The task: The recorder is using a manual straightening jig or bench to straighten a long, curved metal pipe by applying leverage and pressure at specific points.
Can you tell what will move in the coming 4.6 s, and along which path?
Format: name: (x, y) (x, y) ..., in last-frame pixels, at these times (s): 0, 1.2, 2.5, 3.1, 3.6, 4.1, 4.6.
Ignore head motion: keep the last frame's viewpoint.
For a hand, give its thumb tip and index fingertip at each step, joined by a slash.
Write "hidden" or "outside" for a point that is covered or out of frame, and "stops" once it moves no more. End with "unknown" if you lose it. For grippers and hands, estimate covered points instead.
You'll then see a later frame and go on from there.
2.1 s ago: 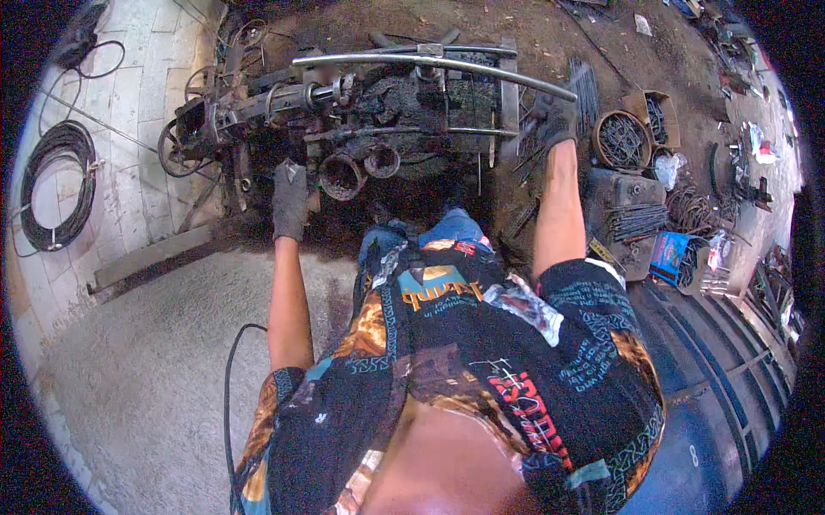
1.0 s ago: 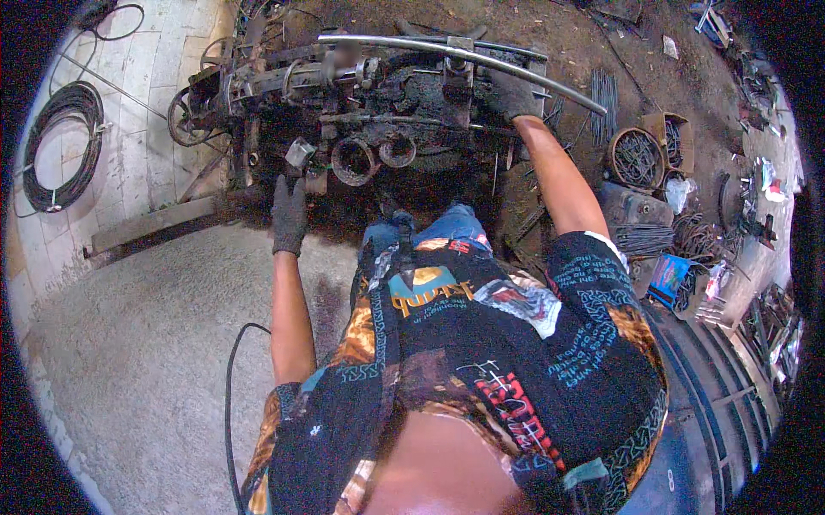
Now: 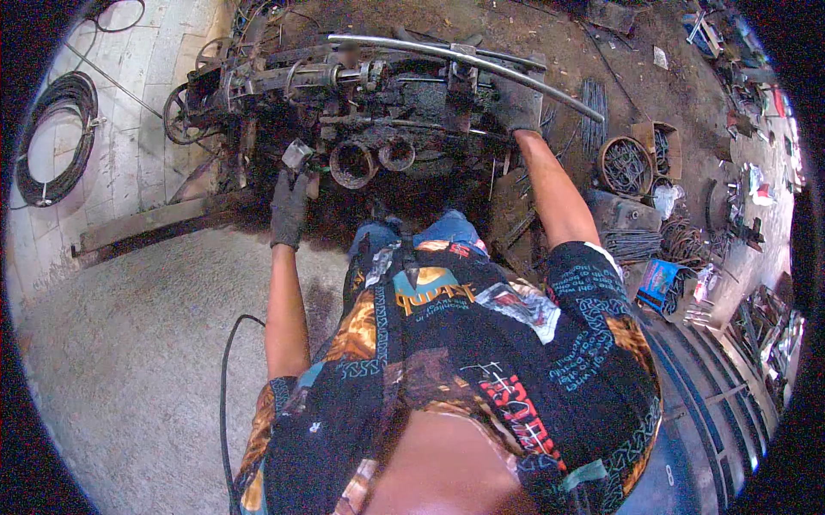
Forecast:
long silver metal pipe: (477, 61) (505, 64) (528, 91) (526, 107) (497, 82) (496, 83) (459, 57)
left hand: (305, 181)/(292, 165) (311, 127)/(300, 113) (296, 89)/(277, 83) (304, 67)/(288, 54) (298, 74)/(286, 65) (291, 73)/(283, 60) (380, 59)/(375, 47)
right hand: (493, 91)/(496, 78) (456, 77)/(464, 48) (514, 103)/(526, 74) (496, 105)/(507, 111) (521, 100)/(529, 71) (524, 101)/(528, 78) (549, 84)/(560, 83)

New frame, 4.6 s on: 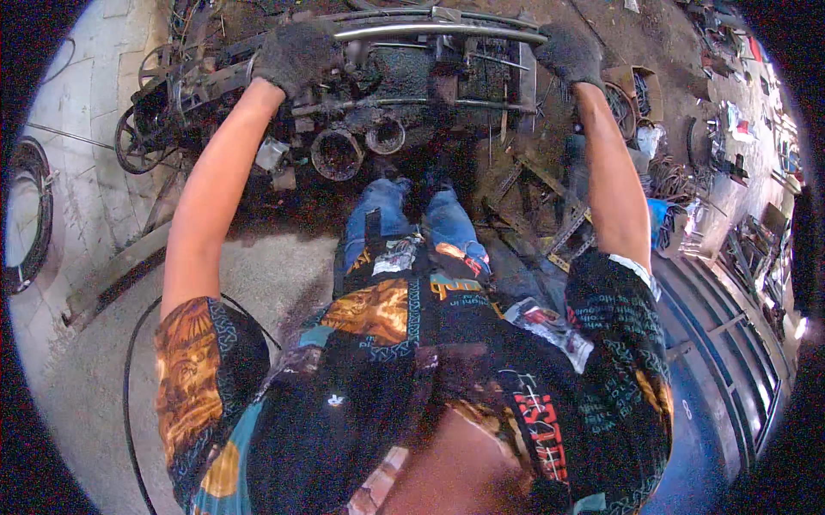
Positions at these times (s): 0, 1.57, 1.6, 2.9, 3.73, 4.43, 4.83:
long silver metal pipe: (438, 28) (464, 35) stops
small red-handled brush: (504, 125) hidden hidden (490, 126) (504, 155) (367, 169) (352, 165)
left hand: (342, 40)/(334, 28) (276, 176)/(261, 162) (274, 179)/(258, 165) (299, 187)/(291, 181) (268, 93)/(258, 87) (310, 47)/(285, 52) (306, 40)/(286, 60)
right hand: (537, 47)/(547, 44) (439, 51)/(452, 43) (435, 57)/(452, 46) (476, 138)/(480, 143) (493, 181)/(490, 178) (398, 184)/(401, 179) (382, 175)/(382, 167)

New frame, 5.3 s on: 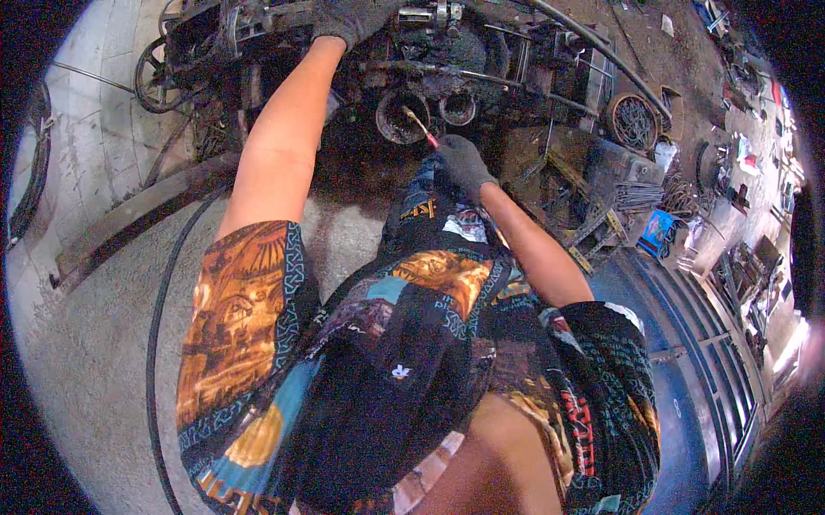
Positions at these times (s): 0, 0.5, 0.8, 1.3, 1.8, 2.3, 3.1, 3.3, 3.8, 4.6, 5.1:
small red-handled brush: (423, 129) (434, 134) (435, 139) (480, 126) (484, 47) (493, 59) (504, 69) (499, 62) (504, 74) (514, 64) (515, 69)
left hand: outside outside outside outside outside (391, 2)/outside (394, 3)/outside (394, 0)/outside outside (402, 3)/outside (395, 5)/(383, 2)
right hand: (441, 149)/(441, 142) (449, 156)/(446, 147) (453, 161)/(451, 153) (495, 145)/(495, 150) (485, 69)/(482, 79) (489, 82)/(486, 94) (495, 88)/(493, 96) (494, 86)/(493, 91) (501, 93)/(497, 103) (508, 85)/(504, 91) (511, 91)/(505, 96)

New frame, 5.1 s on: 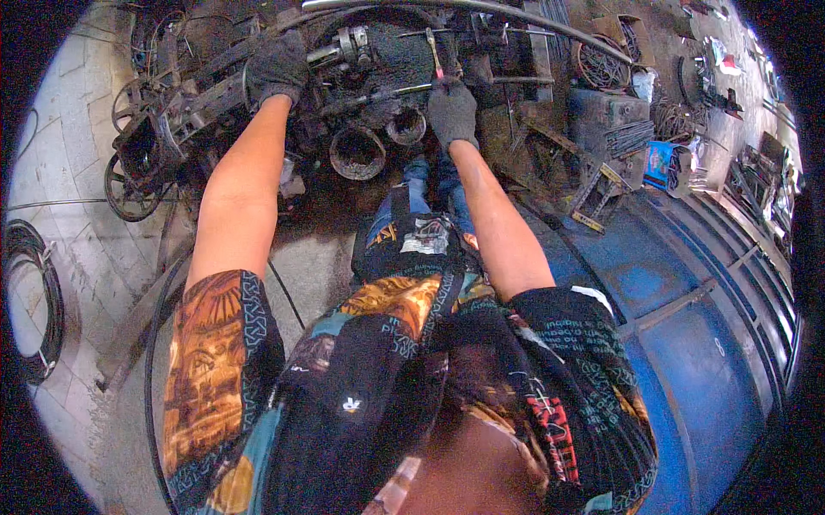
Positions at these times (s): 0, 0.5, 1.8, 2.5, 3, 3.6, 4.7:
small red-handled brush: (436, 57) (441, 59) (444, 64) (448, 92) (454, 117) (526, 105) (505, 81)
thin steel rod: (511, 121) (511, 121) (511, 121) (511, 121) (511, 121) (511, 121) (495, 107)
left hand: (299, 44)/(290, 43) (297, 42)/(287, 44) (300, 39)/(290, 35) (299, 35)/(291, 33) (289, 40)/(280, 37) (298, 40)/(288, 43) (273, 37)/(268, 34)
right hand: (438, 81)/(437, 87) (442, 81)/(443, 89) (446, 81)/(448, 91) (453, 118)/(456, 121) (464, 146)/(468, 142) (529, 116)/(529, 117) (475, 121)/(475, 118)

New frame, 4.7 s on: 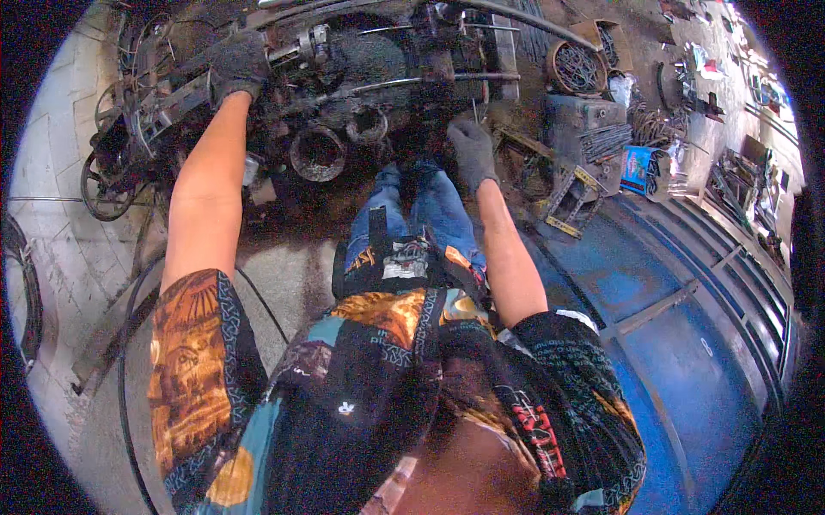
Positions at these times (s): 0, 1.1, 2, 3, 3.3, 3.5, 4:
thin steel rod: (476, 117) (502, 152) (185, 136) (174, 139) (198, 121) (194, 121) (188, 125)
spoked pulley wheel: (111, 183) (111, 183) (155, 130) (151, 144) (149, 136) (139, 152) (158, 144)
left hand: (256, 43)/(251, 40) (193, 181)/(175, 182) (140, 114)/(132, 104) (139, 128)/(135, 120) (138, 123)/(133, 109) (129, 144)/(123, 130) (187, 165)/(169, 164)
right hand: (454, 131)/(454, 128) (513, 184)/(512, 178) (231, 118)/(229, 95) (207, 123)/(222, 112) (223, 113)/(229, 94) (217, 114)/(227, 91) (216, 116)/(230, 101)

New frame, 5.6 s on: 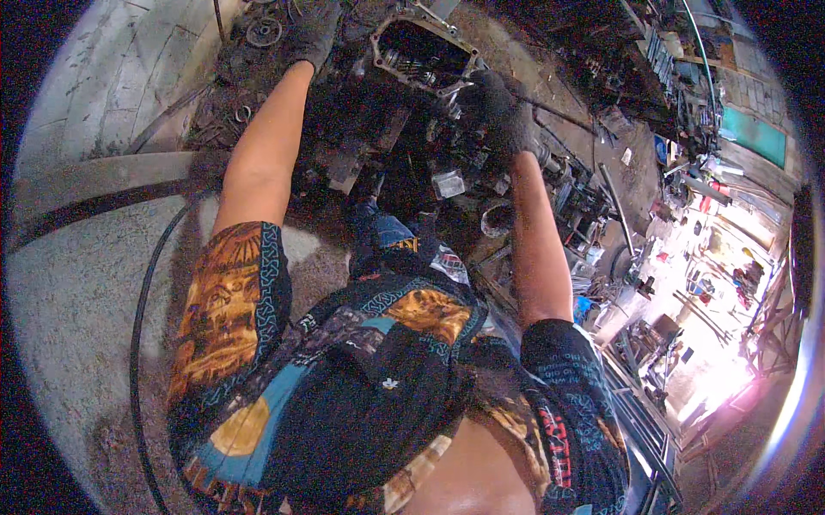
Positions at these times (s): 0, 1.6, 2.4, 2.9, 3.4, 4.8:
thin steel rod: (535, 106) (433, 78) (532, 184) (581, 242) (492, 264) (518, 230)
spoked pulley wheel: (322, 39) (324, 43) (350, 55) (441, 92) stops
left hand: (341, 7)/outside (352, 6)/outside (320, 75)/(300, 68) (323, 86)/(311, 76) (281, 93)/(270, 90) (367, 168)/(366, 153)
right hand: (481, 78)/(475, 81) (408, 79)/(417, 71) (512, 151)/(501, 146) (562, 219)/(558, 220) (492, 254)/(493, 251) (558, 200)/(556, 194)

